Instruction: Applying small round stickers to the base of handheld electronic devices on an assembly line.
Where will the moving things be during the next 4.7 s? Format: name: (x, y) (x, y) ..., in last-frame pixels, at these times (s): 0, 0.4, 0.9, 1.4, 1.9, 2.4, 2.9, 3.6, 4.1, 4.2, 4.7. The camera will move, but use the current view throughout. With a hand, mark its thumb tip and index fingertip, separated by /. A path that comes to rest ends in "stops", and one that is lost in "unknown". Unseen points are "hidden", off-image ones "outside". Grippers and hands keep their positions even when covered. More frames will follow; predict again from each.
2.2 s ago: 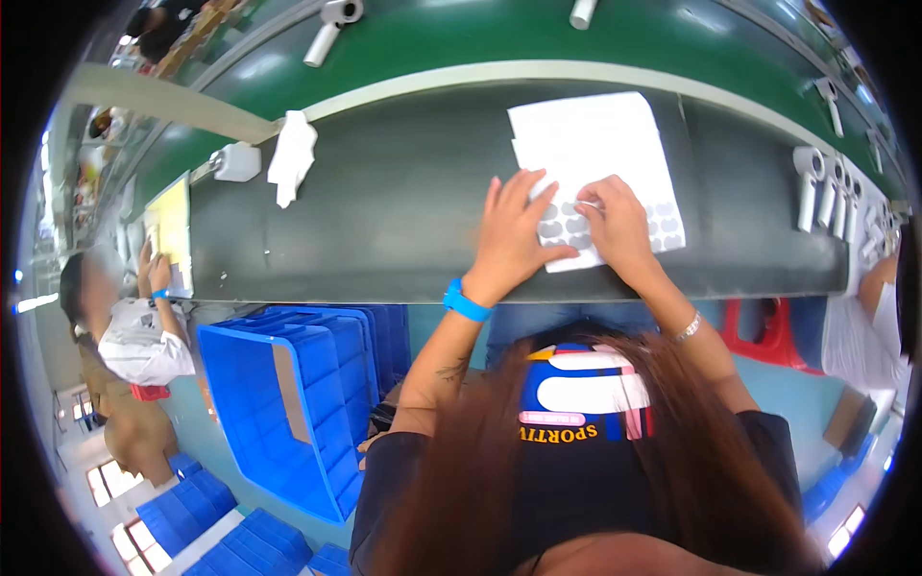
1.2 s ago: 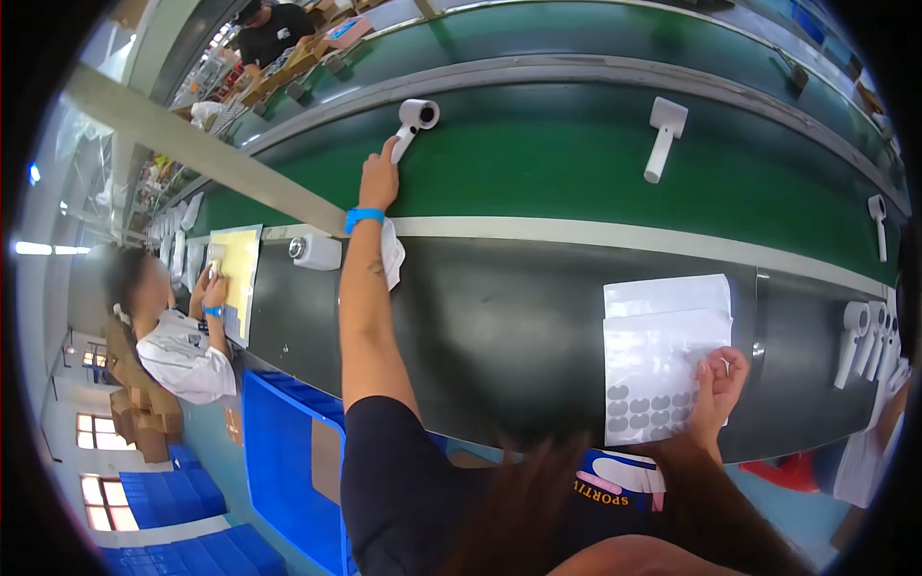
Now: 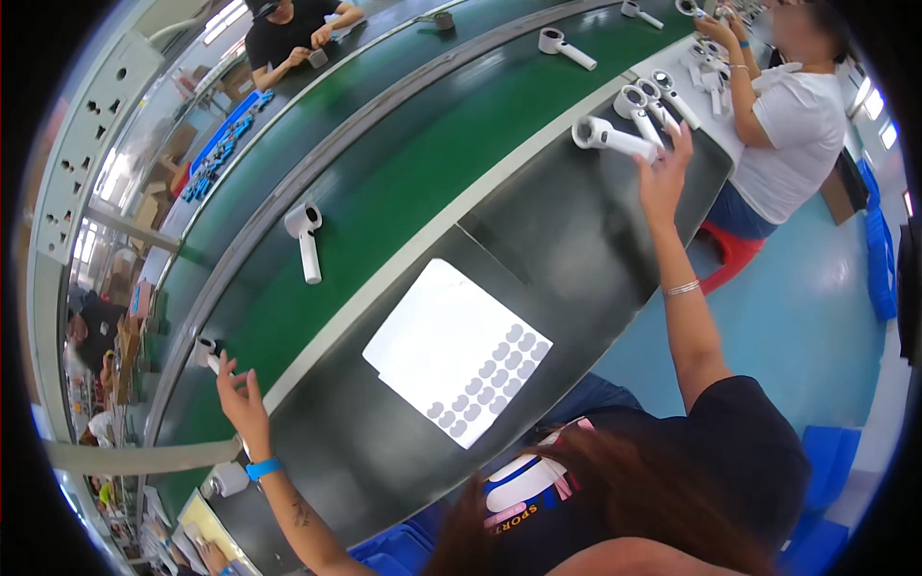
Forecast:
white hair dryer: (612, 138) (474, 331) (452, 387) (455, 414) (455, 417) (446, 428) (443, 433) (437, 440) stops
white hair dryer: (209, 354) (228, 413) (228, 413) (228, 413) (228, 413) (228, 413) (228, 413) (228, 413) (228, 413) (228, 413) hidden
small gray sticker: hidden hidden (488, 362) (477, 388) (478, 402) stops
left hand: (250, 376)/(224, 353) (459, 373)/(416, 320) (470, 389)/(444, 364) (481, 412)/(454, 384) (481, 415)/(458, 382) (479, 414)/(462, 383) (478, 415)/(464, 382) stops
right hand: (634, 155)/(679, 125) (496, 324)/(506, 270) (504, 359)/(496, 356) (499, 381)/(489, 375) (488, 393)/(480, 342) (489, 392)/(487, 344) stops

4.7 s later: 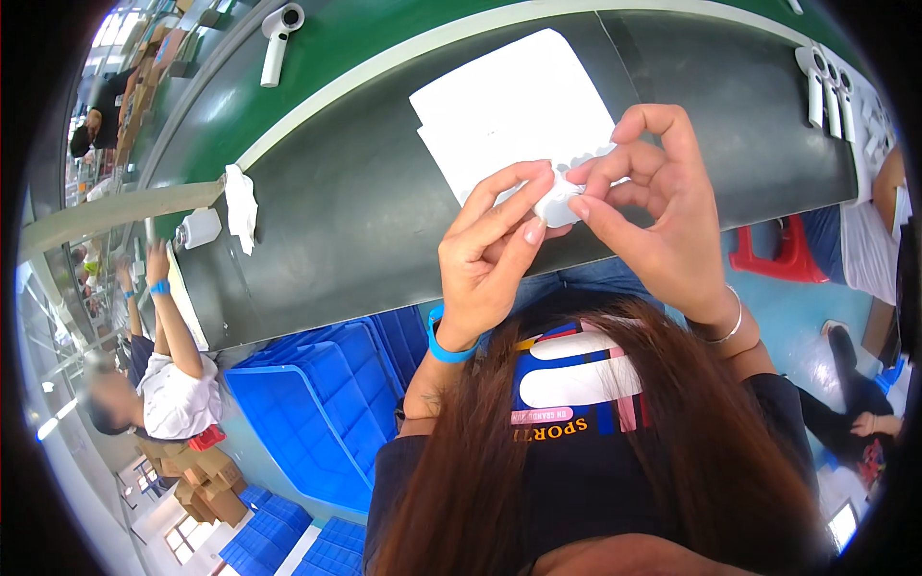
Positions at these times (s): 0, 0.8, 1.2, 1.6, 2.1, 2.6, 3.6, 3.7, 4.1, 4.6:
white hair dryer: (556, 203) (557, 207) (516, 215) (331, 273) outside outside stops
small gray sticker: (558, 206) (562, 209) (543, 207) (485, 205) hidden hidden hidden hidden hidden hidden
small gray sticker: hidden hidden hidden hidden hidden (501, 176) (500, 160) (543, 85) outside outside
left hand: (538, 222)/(549, 175) (549, 219)/(552, 181) (528, 215)/(533, 178) (495, 203)/(475, 190) (411, 134)/(407, 104) (516, 220)/(476, 145) (508, 213)/(468, 140) (498, 202)/(462, 131) outside outside
right hand: (583, 204)/(613, 135) (590, 199)/(626, 136) (619, 174)/(626, 113) (516, 204)/(475, 179) outside (504, 157)/(497, 151) (516, 149)/(511, 136) (559, 83)/(559, 74) outside outside

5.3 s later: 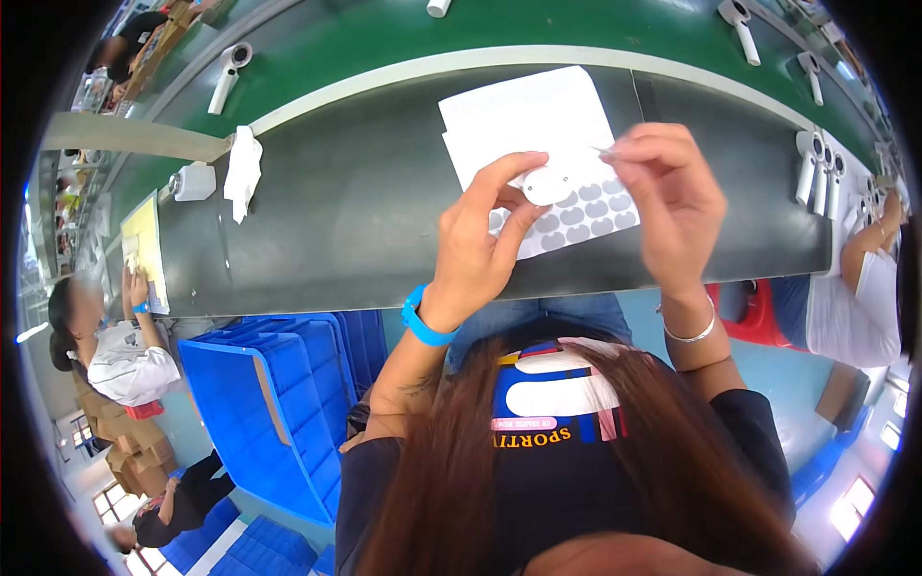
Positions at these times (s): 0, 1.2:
white hair dryer: (546, 183) (602, 200)
small gray sticker: (604, 153) (588, 225)
left hand: (534, 206)/(528, 153) (565, 240)/(582, 195)
right hand: (605, 175)/(606, 145) (610, 229)/(631, 150)

